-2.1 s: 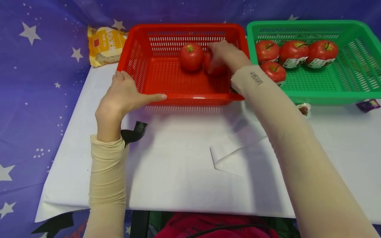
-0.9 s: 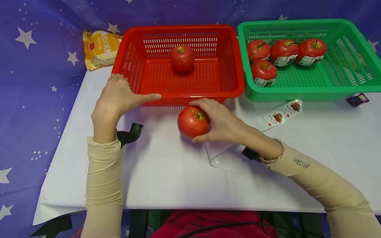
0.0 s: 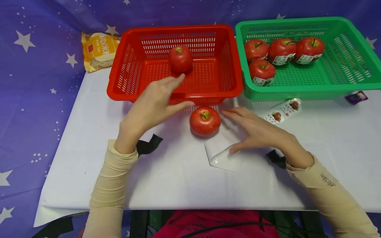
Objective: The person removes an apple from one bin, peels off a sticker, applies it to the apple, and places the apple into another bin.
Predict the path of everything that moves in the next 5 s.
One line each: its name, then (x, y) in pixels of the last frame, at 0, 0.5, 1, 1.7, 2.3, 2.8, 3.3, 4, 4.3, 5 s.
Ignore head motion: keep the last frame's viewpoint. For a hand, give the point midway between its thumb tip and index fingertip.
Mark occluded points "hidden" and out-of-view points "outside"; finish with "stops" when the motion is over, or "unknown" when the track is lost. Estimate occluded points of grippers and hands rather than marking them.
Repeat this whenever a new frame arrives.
white sticker backing strip: (235, 141) (240, 143) (242, 144) (245, 146) (244, 139) (244, 134) (243, 136) (263, 127) (278, 132) (275, 130)
white printed apple sticker: (273, 118) (273, 118) (263, 130) (268, 122) (268, 120) (292, 111) (333, 94) (284, 97) (295, 98) (290, 108)
white printed apple sticker: (291, 107) (291, 107) (288, 122) (277, 110) hidden hidden (279, 106) (321, 98) (322, 99) (324, 104)
left hand: (189, 91) (247, 130) (248, 132) (261, 125) (260, 118) (258, 116) (256, 117) (254, 137) (245, 149) (243, 138)
right hand: (224, 131) (242, 137) (235, 163) (248, 153) (264, 125) (299, 107) (330, 90) (284, 101) (305, 97) (293, 110)

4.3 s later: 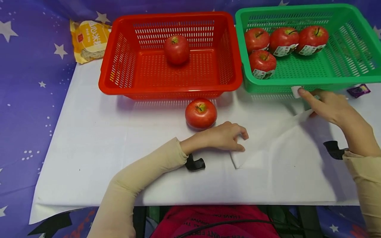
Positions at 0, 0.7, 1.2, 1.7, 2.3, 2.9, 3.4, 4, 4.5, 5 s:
red apple: (201, 113) (201, 113) (201, 113) (201, 113) (201, 113) (201, 113) (201, 113) (199, 112) (207, 114) (209, 113)
white sticker backing strip: (280, 129) (278, 129) (268, 126) stops
white printed apple sticker: (296, 92) (291, 102) (251, 118) (250, 132) (247, 126) (246, 129) (240, 118) (229, 112) (223, 114) (223, 113)
white printed apple sticker: (325, 94) (328, 100) (331, 104) stops
left hand: (244, 145) (242, 134) (245, 123) (245, 130) (240, 125) (240, 127) (240, 120) (211, 114) (211, 115) (218, 112)
right hand: (307, 91) (295, 105) (252, 120) (249, 129) (251, 132) (250, 133) (248, 127) (229, 115) (223, 115) (223, 114)

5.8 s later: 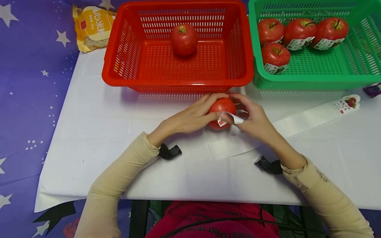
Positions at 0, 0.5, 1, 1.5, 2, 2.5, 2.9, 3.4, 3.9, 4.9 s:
red apple: (221, 112) (220, 114) (220, 115) (221, 117) (217, 114) (224, 117) (247, 116) (326, 94) (317, 78) (306, 57)
white printed apple sticker: (229, 118) (226, 114) (226, 114) (226, 117) (220, 110) (229, 118) (251, 121) (338, 102) (322, 86) (302, 65)
left hand: (225, 106) (224, 106) (222, 106) (227, 111) (221, 104) (229, 105) (255, 112) (278, 73) (278, 73) (277, 69)
right hand: (224, 106) (223, 104) (227, 97) (227, 97) (222, 101) (224, 108) (243, 115) (315, 95) unknown

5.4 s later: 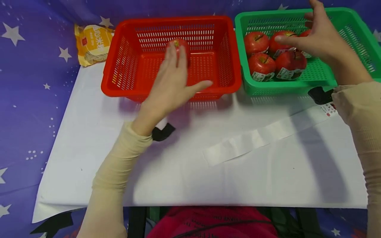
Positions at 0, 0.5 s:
left hand: (197, 62) (126, 69)
right hand: (293, 18) (205, 6)

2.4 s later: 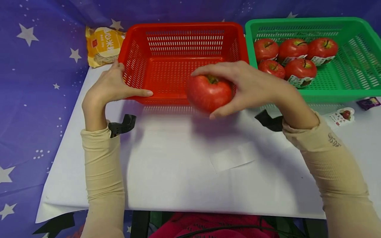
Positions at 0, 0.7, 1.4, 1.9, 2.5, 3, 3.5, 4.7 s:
red apple: (210, 92) (219, 125) (219, 117) stops
white sticker backing strip: (281, 141) (281, 141) (281, 141) (286, 136) (249, 156) (228, 155) (228, 166) (224, 168)
white printed apple sticker: (342, 117) (342, 117) (342, 117) (342, 117) (307, 164) (286, 161) (275, 149) (264, 135)
left hand: (137, 76) (138, 76) (150, 76) (232, 160) (198, 151) (212, 152) (249, 156) (260, 146)
right hand: (203, 96) (211, 129) (254, 140) (254, 147) (258, 150) (264, 154) (268, 151) (261, 149)

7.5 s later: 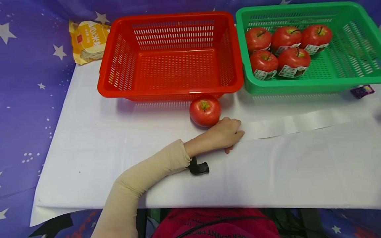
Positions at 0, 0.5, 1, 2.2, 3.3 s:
white sticker backing strip: (304, 122) (321, 124) (319, 120) stops
white printed apple sticker: hidden (293, 133) (250, 130) (237, 122) hidden
left hand: (241, 135) (262, 134) (243, 138) (210, 114) unknown

